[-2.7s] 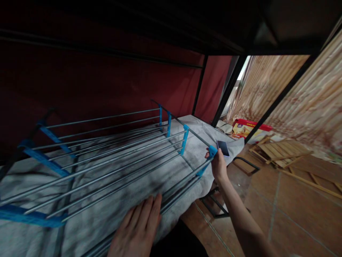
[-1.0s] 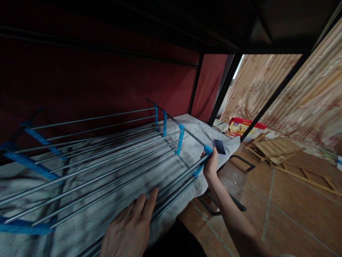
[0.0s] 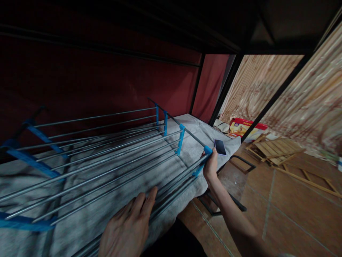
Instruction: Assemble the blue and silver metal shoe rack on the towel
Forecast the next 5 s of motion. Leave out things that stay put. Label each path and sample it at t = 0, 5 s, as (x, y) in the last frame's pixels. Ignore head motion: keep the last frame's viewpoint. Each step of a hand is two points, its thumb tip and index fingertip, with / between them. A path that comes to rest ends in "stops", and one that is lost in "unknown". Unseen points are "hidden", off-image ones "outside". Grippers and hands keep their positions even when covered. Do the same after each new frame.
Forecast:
right hand: (215, 149)/(206, 153) (195, 168)/(194, 170)

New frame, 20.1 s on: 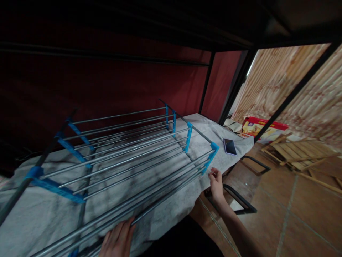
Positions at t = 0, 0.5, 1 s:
blue and silver metal shoe rack: (134, 163) (136, 163) (143, 163)
right hand: (209, 173)/(210, 169) (207, 172)/(206, 163) (193, 193)/(192, 180)

